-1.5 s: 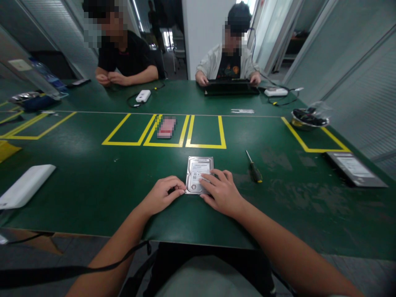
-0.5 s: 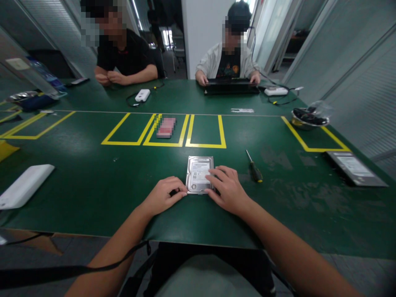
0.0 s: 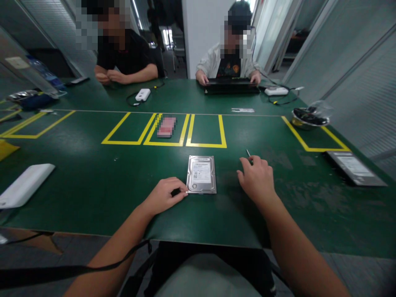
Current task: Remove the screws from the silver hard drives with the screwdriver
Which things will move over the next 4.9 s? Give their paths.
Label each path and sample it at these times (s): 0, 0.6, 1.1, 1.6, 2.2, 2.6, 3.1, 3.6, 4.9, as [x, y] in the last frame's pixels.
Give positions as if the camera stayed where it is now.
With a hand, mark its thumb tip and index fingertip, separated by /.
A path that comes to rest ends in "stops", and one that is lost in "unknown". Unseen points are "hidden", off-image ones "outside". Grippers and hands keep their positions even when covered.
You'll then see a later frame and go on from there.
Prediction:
black and yellow screwdriver: [251, 160] [253, 166] [254, 165] [254, 166] [259, 155] [246, 147] [196, 163] [190, 167] [185, 171]
right hand: [239, 170]/[241, 161] [254, 174]/[254, 166] [253, 174]/[254, 165] [254, 174]/[254, 166] [261, 155]/[265, 147] [251, 144]/[252, 130] [195, 166]/[191, 149] [189, 169]/[189, 152] [183, 176]/[182, 161]

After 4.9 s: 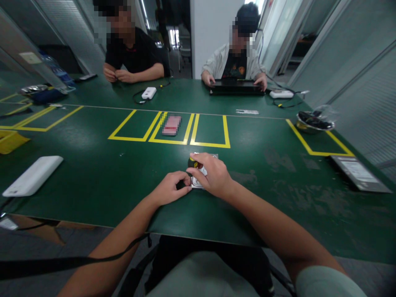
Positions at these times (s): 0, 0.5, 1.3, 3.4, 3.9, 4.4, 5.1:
black and yellow screwdriver: [192, 167] [195, 165] [197, 165] [189, 174] stops
right hand: [189, 171]/[189, 157] [193, 169]/[192, 155] [198, 168]/[195, 155] [191, 174]/[184, 168] stops

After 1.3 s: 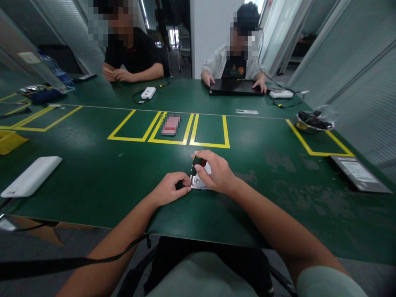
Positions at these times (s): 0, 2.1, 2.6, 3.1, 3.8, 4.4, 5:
black and yellow screwdriver: [196, 166] [189, 174] [187, 175] [186, 174] [186, 175] [186, 173] [188, 176]
right hand: [198, 169]/[194, 156] [191, 175]/[183, 168] [189, 175]/[180, 169] [187, 176]/[179, 168] [189, 173]/[180, 169] stops

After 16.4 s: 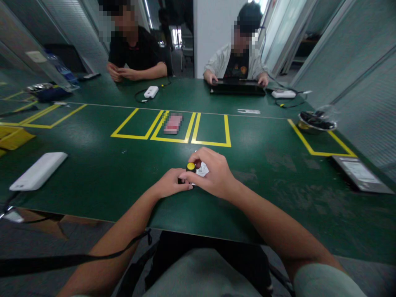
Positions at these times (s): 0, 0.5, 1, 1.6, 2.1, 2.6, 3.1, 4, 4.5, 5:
black and yellow screwdriver: [191, 169] [206, 163] [244, 160] [246, 165] stops
left hand: [193, 186]/[190, 181] [192, 187]/[189, 183] [192, 188]/[188, 182] [184, 169]/[183, 175] [171, 161]/[170, 163] [154, 160]/[146, 151] [126, 151]/[121, 147] [119, 152]/[115, 154] [120, 157]/[115, 156] [118, 150]/[116, 147]
right hand: [183, 174]/[191, 168] [196, 166]/[202, 160] [238, 162]/[239, 158] [243, 173]/[243, 171] [244, 172]/[245, 169] stops

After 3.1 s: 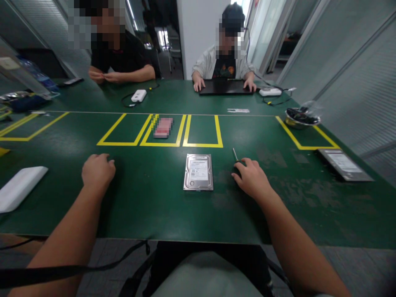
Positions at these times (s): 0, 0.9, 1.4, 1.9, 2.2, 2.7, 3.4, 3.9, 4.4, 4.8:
left hand: [114, 160]/[108, 156] [106, 162]/[102, 163] [107, 167]/[101, 166] [104, 159]/[102, 157] unknown
right hand: [234, 173]/[235, 167] [234, 173]/[235, 166] [234, 173]/[235, 166] [234, 173]/[235, 166] [235, 174]/[235, 166] [234, 174]/[235, 166] [234, 174]/[235, 167] [235, 175]/[235, 167] [235, 170]/[236, 163] [220, 179]/[217, 179]

